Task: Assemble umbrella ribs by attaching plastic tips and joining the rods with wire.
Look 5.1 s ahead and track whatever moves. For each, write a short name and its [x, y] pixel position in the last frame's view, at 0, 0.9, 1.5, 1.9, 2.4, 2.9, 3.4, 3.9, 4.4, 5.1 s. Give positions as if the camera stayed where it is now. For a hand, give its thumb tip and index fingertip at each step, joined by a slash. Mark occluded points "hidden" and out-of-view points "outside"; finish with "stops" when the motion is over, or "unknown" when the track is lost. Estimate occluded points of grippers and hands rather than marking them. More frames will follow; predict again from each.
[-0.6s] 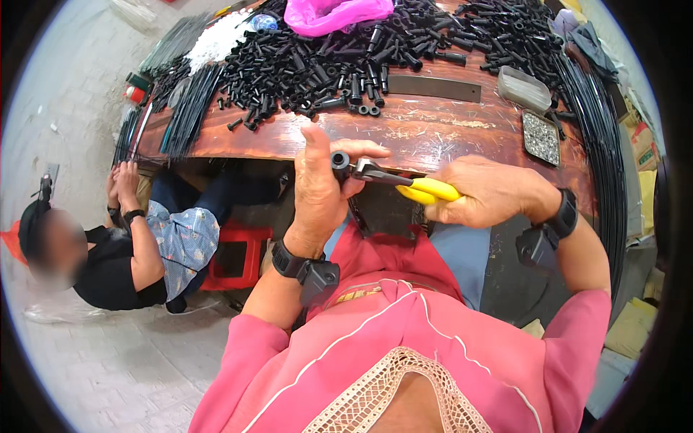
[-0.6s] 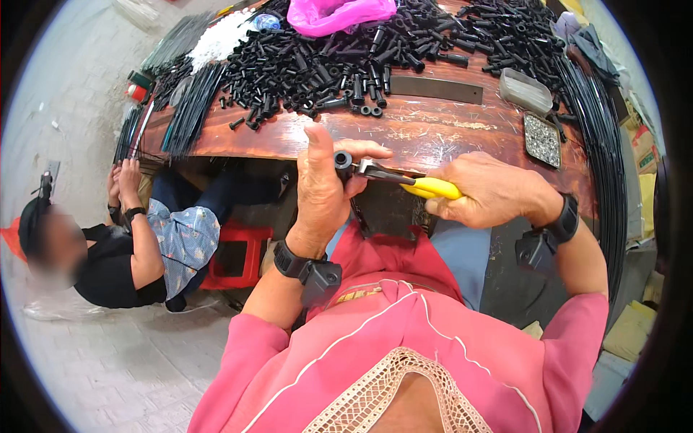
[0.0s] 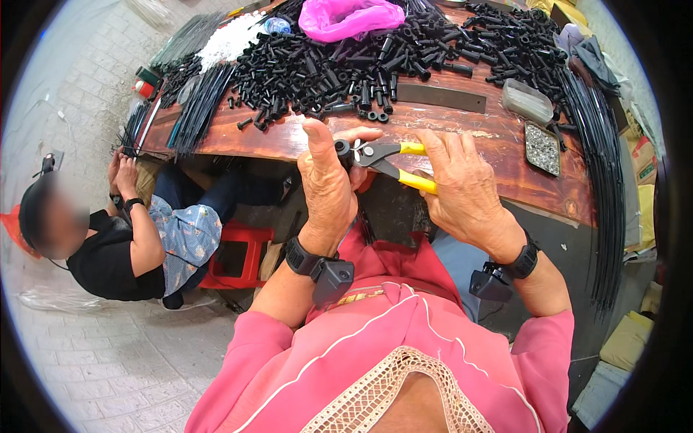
yellow-handled pliers: [398, 163] [551, 126] [540, 118] [536, 119] [532, 116] [545, 119] [556, 119] [583, 134] [564, 127] [421, 126]
black umbrella rib bundle with plastic hub: [350, 173] [336, 236] [433, 253] [391, 256] [339, 265] [349, 246] [367, 210] [386, 159] [410, 199] [364, 191]
left hand: [301, 120]/[377, 137] [310, 255]/[299, 251] outside outside/[302, 428] outside/[223, 404] [211, 407]/[227, 365] [189, 290]/[316, 207] [248, 84]/[360, 89] [396, 173]/[418, 176] [343, 165]/[382, 138]
right hand: [431, 185]/[425, 132] [530, 149]/[533, 140] [550, 142]/[551, 131] [546, 139]/[546, 131] [542, 138]/[543, 129] [545, 141]/[548, 133] [541, 142]/[543, 134] [560, 137]/[560, 127] [520, 147]/[520, 125] [383, 170]/[381, 143]

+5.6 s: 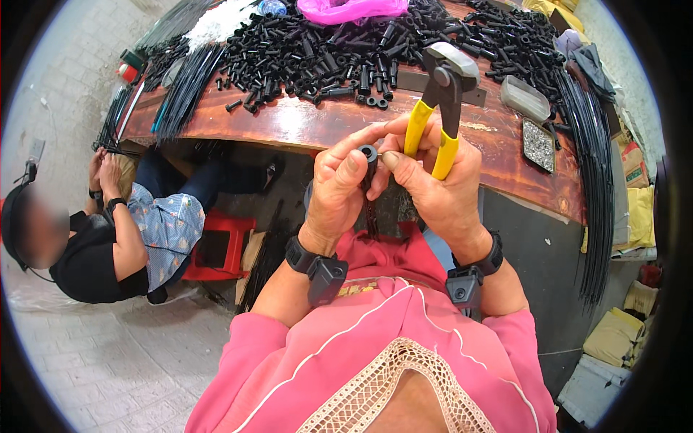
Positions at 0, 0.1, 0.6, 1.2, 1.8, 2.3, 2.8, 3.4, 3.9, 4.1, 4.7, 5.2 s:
yellow-handled pliers: [437, 110] [438, 110] [430, 106] [398, 164] [391, 154] [390, 166] [382, 165] [400, 155] [386, 151] [388, 143] [517, 135] [514, 148]
black umbrella rib bundle with plastic hub: [368, 182] [367, 182] [368, 189] [348, 190] [343, 184] [342, 189] [323, 186] [330, 185] [337, 178] [336, 159] [171, 231] [254, 265]
left hand: [353, 154]/[386, 125] [353, 156]/[387, 126] [354, 149]/[390, 121] [316, 124]/[375, 136] [303, 124]/[367, 130] [300, 131]/[365, 136] [279, 126]/[350, 131] [285, 121]/[357, 130] [294, 114]/[367, 139] [281, 101]/[357, 112] [93, 193]/[140, 173] [233, 225]/[247, 244]
right hand: [390, 155]/[387, 131] [391, 155]/[388, 130] [381, 163]/[380, 140] [432, 181]/[436, 161] [443, 168]/[426, 120] [439, 166]/[436, 144] [416, 184]/[415, 161] [447, 168]/[448, 148] [436, 157]/[438, 143] [426, 162]/[434, 142] [506, 146]/[527, 136] [511, 152]/[520, 145]

